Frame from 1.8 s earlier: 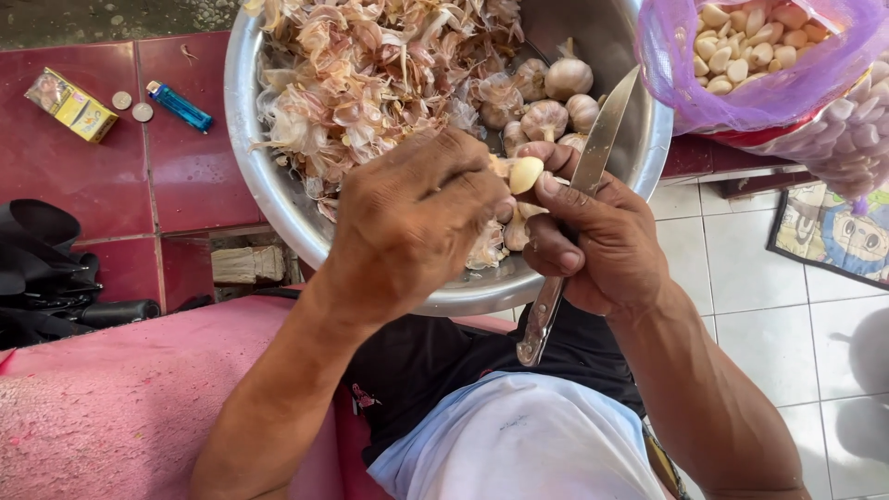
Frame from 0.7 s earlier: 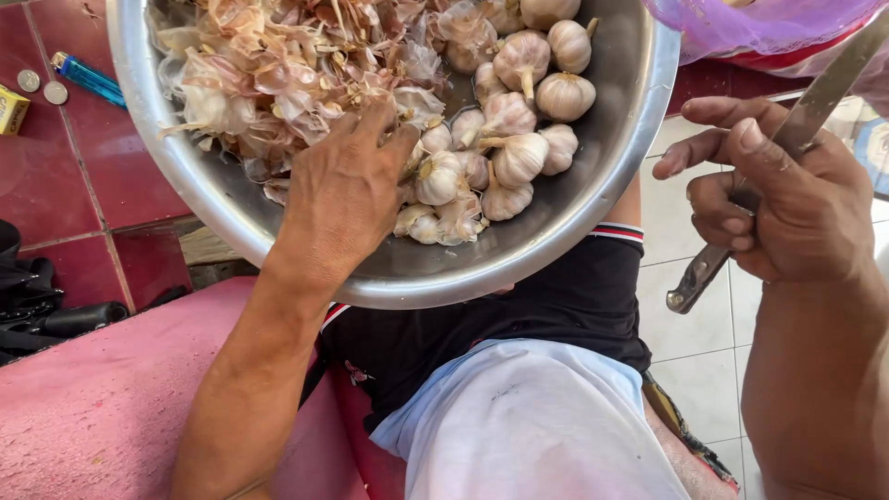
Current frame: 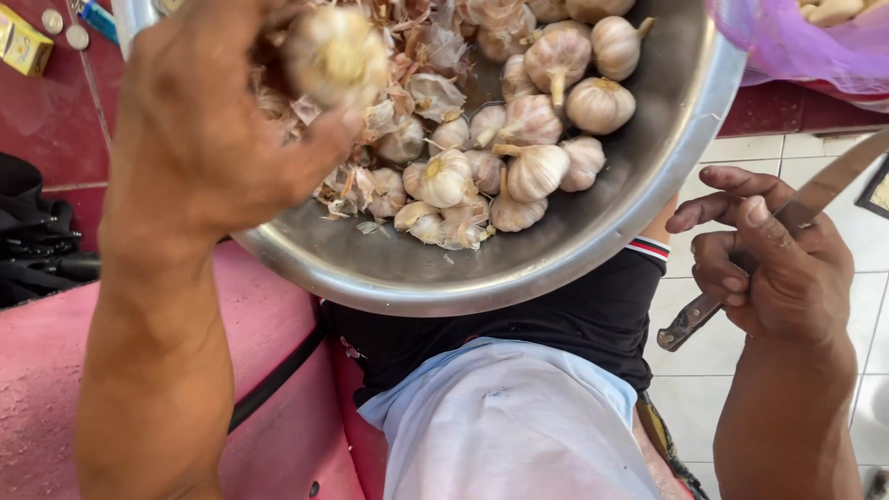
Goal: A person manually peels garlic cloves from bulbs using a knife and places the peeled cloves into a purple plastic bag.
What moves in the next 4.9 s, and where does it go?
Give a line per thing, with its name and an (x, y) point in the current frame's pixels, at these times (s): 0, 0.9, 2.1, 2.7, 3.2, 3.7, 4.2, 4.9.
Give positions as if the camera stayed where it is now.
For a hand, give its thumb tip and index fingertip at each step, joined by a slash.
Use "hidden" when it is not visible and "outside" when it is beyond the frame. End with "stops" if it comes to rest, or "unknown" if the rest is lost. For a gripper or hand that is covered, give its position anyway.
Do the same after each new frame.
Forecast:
kitchen knife: (785, 225) (793, 204) (835, 238) (599, 137) (678, 185) (514, 138) (503, 100) (448, 108)
large garlic bulb: (500, 25) (500, 25) hidden (417, 50) (453, 113) (376, 109) (359, 78) (358, 75)
left hand: (358, 103)/(322, 36) (490, 73)/(488, 116) (492, 34)/(505, 24) (399, 37)/(423, 68) (420, 132)/(478, 82) (367, 158)/(383, 109) (352, 136)/(326, 119) (362, 85)/(305, 143)
right hand: (750, 207)/(714, 179) (750, 188)/(720, 166) (789, 214)/(757, 188) (528, 123)/(521, 100) (596, 163)/(576, 141) (388, 152)/(401, 102) (453, 104)/(427, 69) (421, 130)/(413, 128)

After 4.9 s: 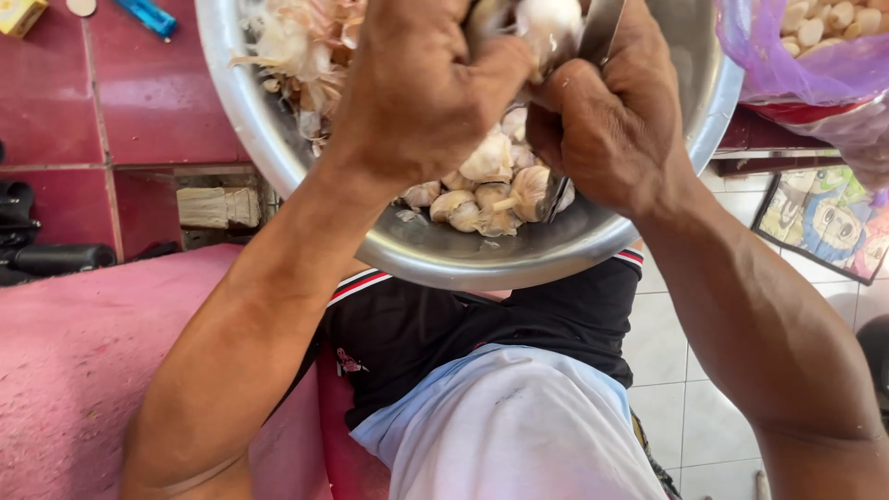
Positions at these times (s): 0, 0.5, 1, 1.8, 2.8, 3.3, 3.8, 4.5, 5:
kitchen knife: (589, 69) (632, 69) (688, 110) (710, 140) (692, 110) (660, 97) (715, 100) (704, 128) (680, 142)
large garlic bulb: (531, 28) (534, 55) (641, 61) (662, 98) (609, 82) (566, 84) (626, 132) (599, 91) (586, 125)
left hand: (507, 47)/(460, 91) (511, 68)/(519, 49) (437, 201)/(452, 208) (432, 190)/(441, 195) (564, 118)/(585, 70) (532, 112)/(558, 79) (506, 71)/(553, 55) (587, 112)/(631, 34) (575, 129)/(617, 85)
right hand: (551, 93)/(552, 87) (537, 85)/(520, 51) (691, 31)/(626, 33) (715, 78)/(646, 75) (587, 102)/(583, 95) (585, 115)/(577, 78) (671, 118)/(609, 84) (605, 131)/(617, 54) (606, 136)/(594, 88)

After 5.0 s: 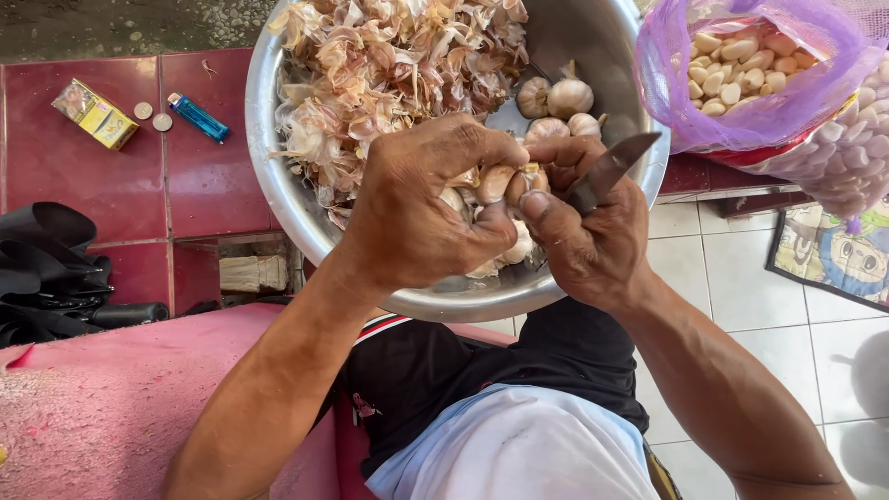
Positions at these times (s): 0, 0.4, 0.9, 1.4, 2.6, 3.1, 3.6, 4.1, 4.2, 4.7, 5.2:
kitchen knife: (589, 192) (618, 173) (644, 190) (646, 188) (606, 199) (587, 223) (571, 196) (597, 184) (593, 184) (598, 179) (579, 196)
large garlic bulb: (511, 185) (568, 184) (600, 165) (581, 180) (525, 185) (527, 217) (511, 202) (499, 180) (495, 176) (511, 169) (490, 192)
small garlic clove: hidden hidden hidden hidden hidden hidden hidden (542, 207) (546, 208) (554, 171) (547, 203)
left hand: (503, 188)/(520, 158) (476, 167)/(492, 140) (478, 219)/(495, 199) (473, 143)/(482, 133) (515, 205)/(537, 165) (511, 232)/(527, 216) (507, 215)/(527, 196) (492, 186)/(524, 164) (480, 183)/(522, 161) (508, 185)/(517, 145) (496, 189)/(510, 194)
right hand: (531, 191)/(525, 158) (588, 178)/(547, 166) (628, 163)/(603, 146) (600, 191)/(588, 159) (531, 201)/(529, 169) (527, 227)/(521, 197) (533, 215)/(522, 203) (544, 182)/(535, 172) (548, 180)/(537, 170) (531, 183)/(524, 156) (523, 213)/(516, 213)

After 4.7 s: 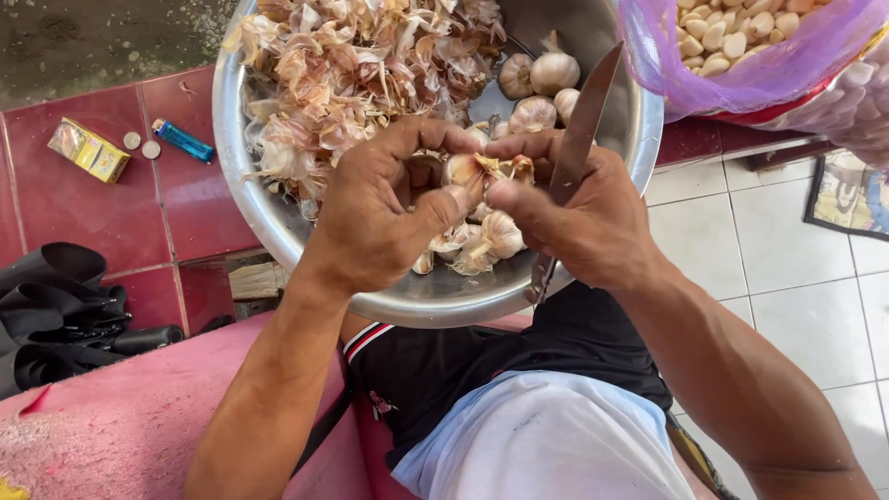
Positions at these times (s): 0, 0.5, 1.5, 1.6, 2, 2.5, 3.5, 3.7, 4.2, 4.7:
kitchen knife: (568, 174) (550, 194) (554, 190) (546, 193) (550, 195) (569, 186) (600, 192) (634, 171) (619, 160) (500, 198)
large garlic bulb: (472, 175) (452, 202) hidden hidden hidden hidden hidden hidden hidden hidden
small garlic clove: (521, 169) (518, 204) (526, 197) (518, 199) (491, 190) (511, 181) (524, 180) (553, 164) hidden hidden
garlic clove: hidden hidden hidden hidden (444, 158) (437, 182) (476, 212) (425, 174) (444, 151) (443, 169)
left hand: (467, 195)/(472, 151) (459, 199)/(474, 202) (502, 185)/(499, 151) (493, 182)/(497, 142) (478, 161)/(478, 134) (464, 204)/(468, 182) (508, 202)/(504, 191) (456, 187)/(463, 171) (475, 172)/(473, 145) (470, 173)/(471, 155)
right hand: (497, 187)/(489, 156) (492, 219)/(488, 218) (519, 180)/(527, 169) (510, 177)/(518, 164) (521, 189)/(536, 184) (514, 187)/(511, 168) (534, 196)/(536, 154) (567, 168)/(572, 147) (554, 162)/(557, 140) (501, 223)/(492, 157)

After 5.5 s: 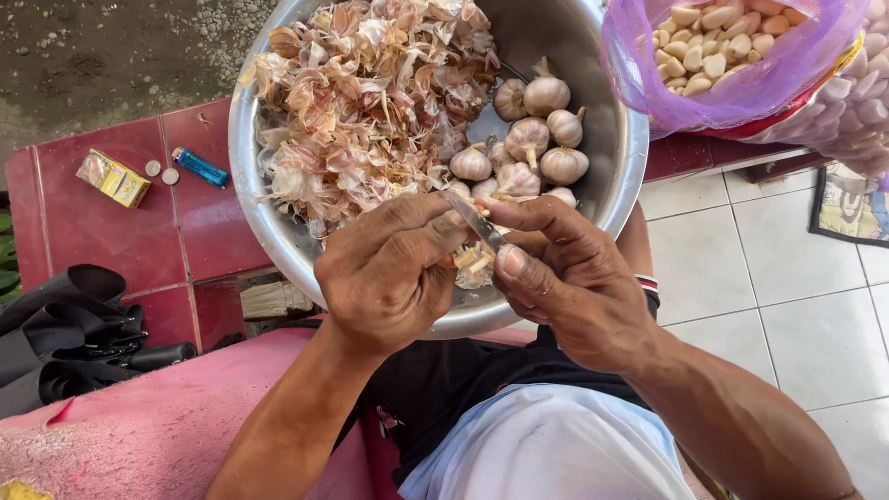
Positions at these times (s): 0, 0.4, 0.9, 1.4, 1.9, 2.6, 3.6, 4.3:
kitchen knife: (493, 239) (503, 242) (536, 209) (531, 190) (550, 187) (549, 190) (553, 184) (555, 196)
garlic clove: (472, 211) (465, 200) (456, 186) (455, 188) (464, 183) (466, 197) (486, 179) (485, 192)
left hand: (455, 237)/(464, 226) (483, 247)/(485, 239) (454, 200)/(450, 174) (441, 185)/(456, 190) (430, 188)/(440, 175) (458, 200)/(450, 205) (457, 203)/(469, 190) (461, 197)/(460, 197)
right hand: (508, 261)/(485, 212) (513, 254)/(497, 221) (503, 195)/(477, 162) (480, 200)/(469, 179) (484, 192)/(486, 175) (474, 214)/(481, 190) (493, 189)/(480, 168) (506, 196)/(501, 178)

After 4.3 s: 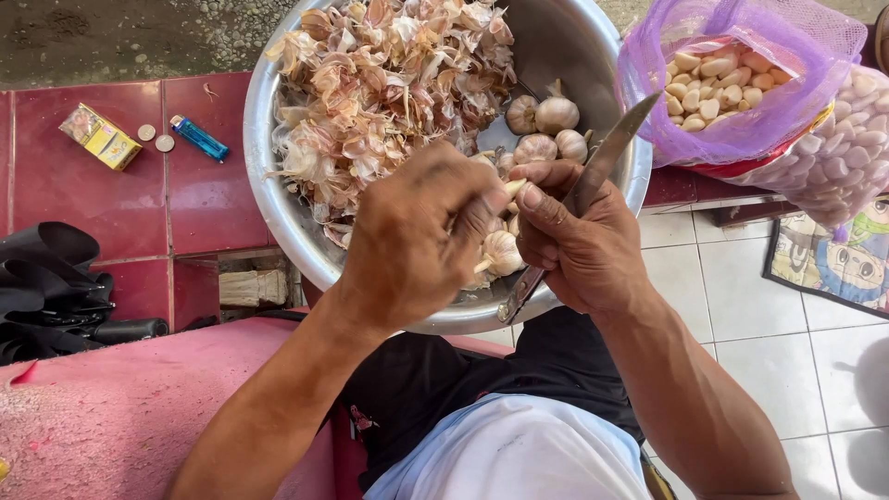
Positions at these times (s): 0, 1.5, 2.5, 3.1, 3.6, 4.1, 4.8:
kitchen knife: (576, 201) (506, 141) (498, 168) (563, 150) (544, 143) (525, 136) (531, 155)
slender garlic clove: hidden (426, 135) (448, 147) (455, 179) (385, 122) (433, 135) (435, 164)
left hand: (494, 189)/(492, 189) (427, 150)/(409, 129) (460, 176)/(455, 167) (447, 194)/(440, 165) (380, 120)/(381, 106) (391, 141)/(401, 120) (410, 173)/(411, 187)
right hand: (529, 196)/(525, 179) (441, 152)/(444, 148) (496, 176)/(472, 173) (484, 189)/(471, 174) (421, 134)/(427, 125) (445, 134)/(447, 136) (455, 162)/(452, 153)

